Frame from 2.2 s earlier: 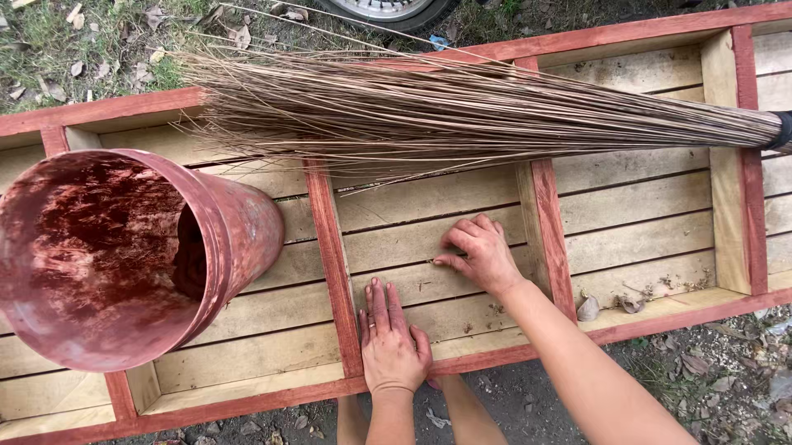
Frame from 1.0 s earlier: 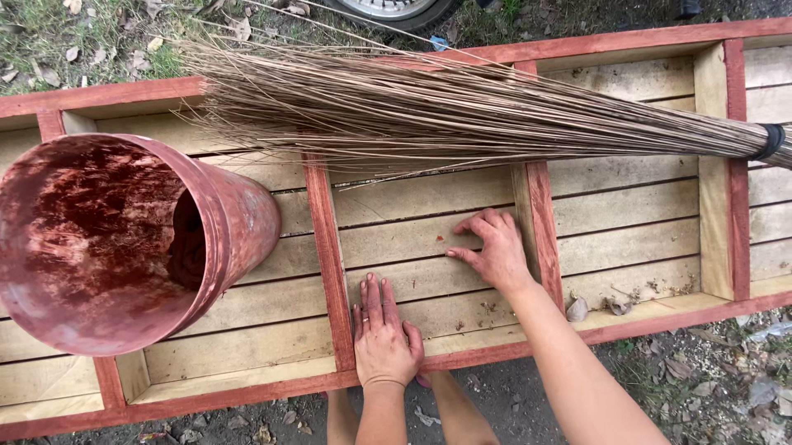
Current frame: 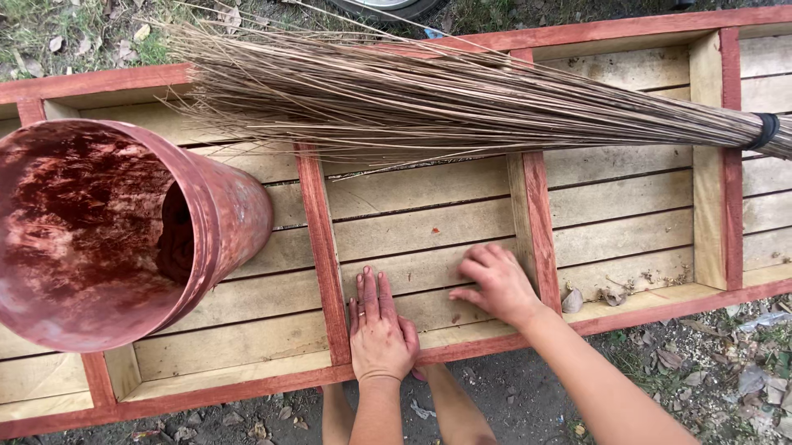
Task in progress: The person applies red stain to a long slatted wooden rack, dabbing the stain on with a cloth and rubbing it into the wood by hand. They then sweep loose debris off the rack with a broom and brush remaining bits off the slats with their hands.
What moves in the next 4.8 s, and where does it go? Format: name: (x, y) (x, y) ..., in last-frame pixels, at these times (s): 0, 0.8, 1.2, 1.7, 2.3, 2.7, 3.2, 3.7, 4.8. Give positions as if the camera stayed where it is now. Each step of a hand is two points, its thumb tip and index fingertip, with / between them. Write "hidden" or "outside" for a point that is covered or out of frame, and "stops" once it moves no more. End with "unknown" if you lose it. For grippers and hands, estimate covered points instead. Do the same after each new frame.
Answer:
right hand: (455, 295)/(462, 275) (487, 321)/(414, 289) (496, 315)/(430, 263) (492, 314)/(422, 253) (480, 294)/(471, 276) (469, 296)/(470, 285) (472, 297)/(474, 289) (460, 315)/(453, 295) (454, 294)/(452, 283)

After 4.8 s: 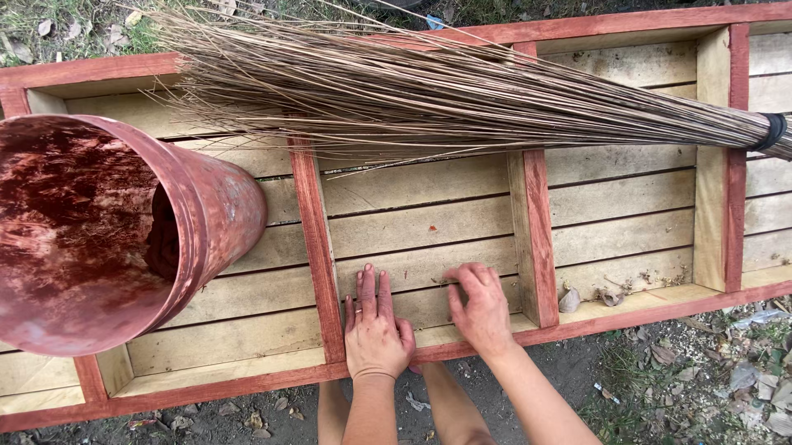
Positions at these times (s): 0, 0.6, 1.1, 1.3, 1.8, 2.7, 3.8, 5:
left hand: (397, 320)/(379, 271) (396, 320)/(377, 271) (396, 321)/(377, 271) (396, 321)/(377, 271) (398, 320)/(379, 272) (398, 320)/(380, 271) (394, 321)/(377, 273) (379, 309)/(383, 266)
right hand: (451, 290)/(449, 279) (431, 291)/(436, 282) (442, 291)/(444, 286) (457, 289)/(457, 279) (456, 306)/(450, 270) (479, 298)/(475, 281) (453, 306)/(491, 273) (435, 292)/(467, 257)

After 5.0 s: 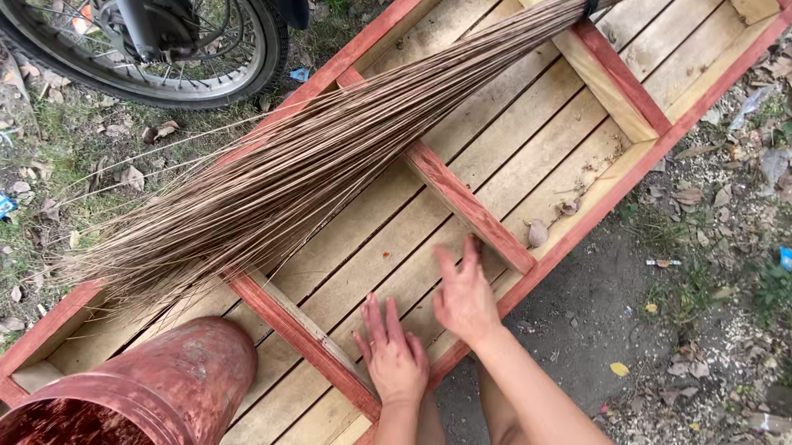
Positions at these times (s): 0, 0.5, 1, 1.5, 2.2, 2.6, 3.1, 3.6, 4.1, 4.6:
left hand: (408, 335)/(387, 299) (414, 283)/(398, 239) (460, 266)/(469, 229) (478, 296)/(460, 264) (445, 286)/(419, 268) (433, 312)/(404, 286) (461, 305)/(473, 300) (415, 297)/(415, 288) (423, 330)/(432, 322) (405, 308)/(389, 299)
right hand: (441, 292)/(445, 246) (446, 301)/(444, 254) (519, 250)/(515, 238) (506, 245)/(508, 231) (504, 247)/(506, 233) (503, 243)/(504, 228) (502, 243)/(504, 226) (504, 241)/(507, 222) (507, 234)/(508, 217) (513, 229)/(517, 212)

